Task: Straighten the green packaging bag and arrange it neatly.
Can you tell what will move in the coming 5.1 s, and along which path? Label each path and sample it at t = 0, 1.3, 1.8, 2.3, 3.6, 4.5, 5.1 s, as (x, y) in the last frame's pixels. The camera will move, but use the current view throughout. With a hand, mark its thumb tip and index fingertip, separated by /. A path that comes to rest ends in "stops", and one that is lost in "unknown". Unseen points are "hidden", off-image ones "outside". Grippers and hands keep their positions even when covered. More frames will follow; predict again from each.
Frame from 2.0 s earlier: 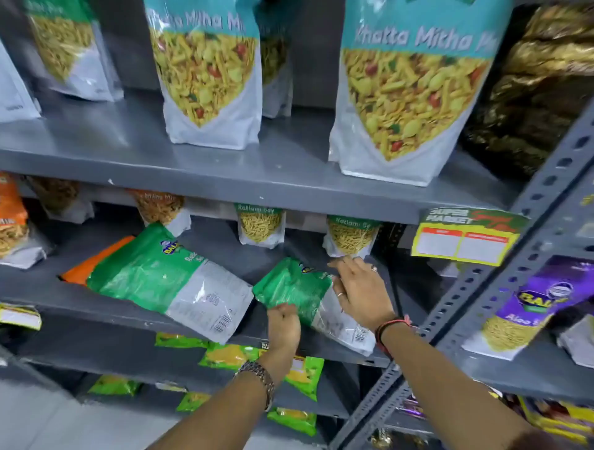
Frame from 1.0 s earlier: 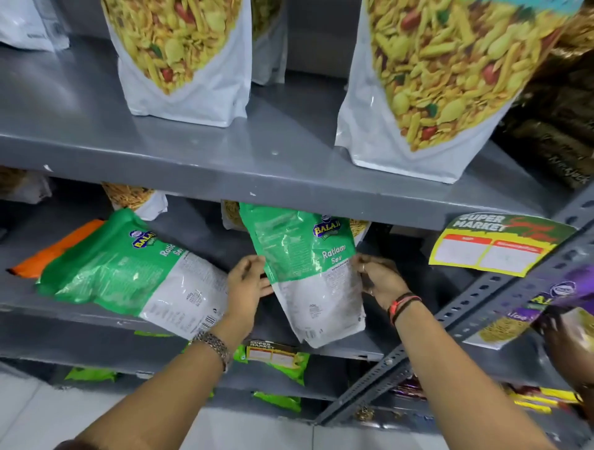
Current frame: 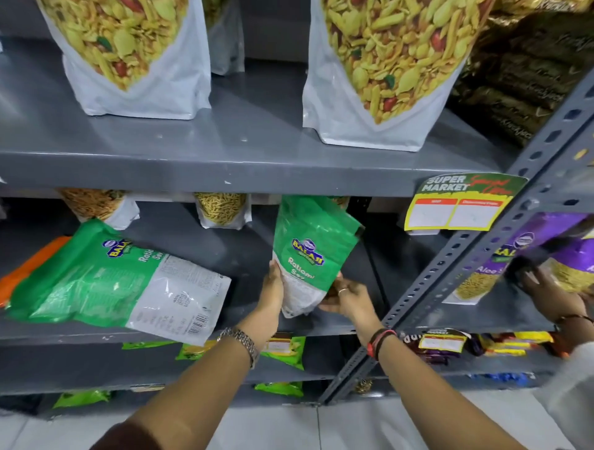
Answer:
green Balaji Ratlami Sev bag: (309, 255) (311, 245) (323, 249) stops
green Balaji Ratlami Sev bag: (125, 286) (125, 286) (125, 286) (128, 294) (192, 247) (202, 252) (201, 244)
left hand: (276, 260)/(287, 269) (271, 255)/(285, 254) (220, 342)/(230, 334) (129, 308)/(148, 338) (177, 254)/(181, 263) (173, 285)/(185, 285) (165, 250)/(185, 249)

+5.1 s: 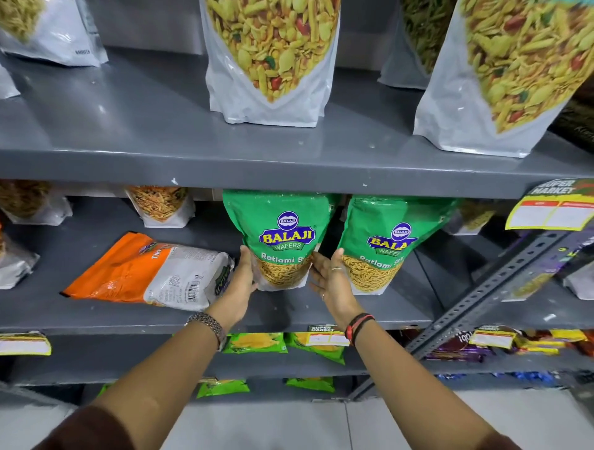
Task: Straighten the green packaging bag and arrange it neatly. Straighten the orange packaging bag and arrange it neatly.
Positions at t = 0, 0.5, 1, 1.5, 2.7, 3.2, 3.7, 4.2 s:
orange Balaji Tikha Mitha Mix bag: (153, 275) (153, 275) (129, 272) (88, 265) (140, 248) (149, 246) (154, 239) (177, 235)
left hand: (246, 247)/(256, 246) (189, 308)/(208, 313) (126, 290)/(139, 302) (69, 261)/(88, 267) (124, 234)/(157, 250) (107, 281)/(112, 275) (115, 253)/(138, 250) (104, 271)/(127, 275)
right hand: (338, 251)/(314, 254) (236, 278)/(223, 276) (174, 232)/(187, 245) (196, 257)/(175, 256) (170, 265)/(145, 286) (203, 227)/(196, 237) (211, 233)/(195, 238) (196, 293)/(184, 296)

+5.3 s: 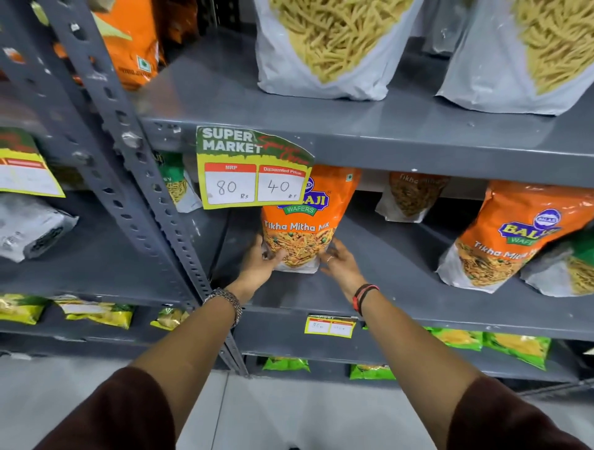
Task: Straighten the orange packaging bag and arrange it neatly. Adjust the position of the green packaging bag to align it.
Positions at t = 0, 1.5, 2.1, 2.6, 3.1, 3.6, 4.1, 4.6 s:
green Balaji Ratlami Sev bag: (568, 266) (568, 266) (568, 266) (568, 266) (568, 266) (568, 266) (568, 266) (566, 249)
orange Balaji Tikha Mitha Mix bag: (510, 237) (491, 236) (444, 226) (432, 230) stops
orange Balaji Tikha Mitha Mix bag: (304, 219) (288, 218) (288, 218) (288, 218) (288, 218) (288, 218) (288, 218) hidden
left hand: (287, 248)/(272, 234) (471, 266)/(443, 249) (406, 250)/(395, 244) (473, 292)/(468, 283) (570, 295)/(533, 264) (552, 303)/(532, 267) outside/(585, 305) outside
right hand: (316, 249)/(320, 236) (516, 266)/(487, 260) (467, 252)/(446, 248) outside/(586, 312) outside outside/(592, 268) outside outside

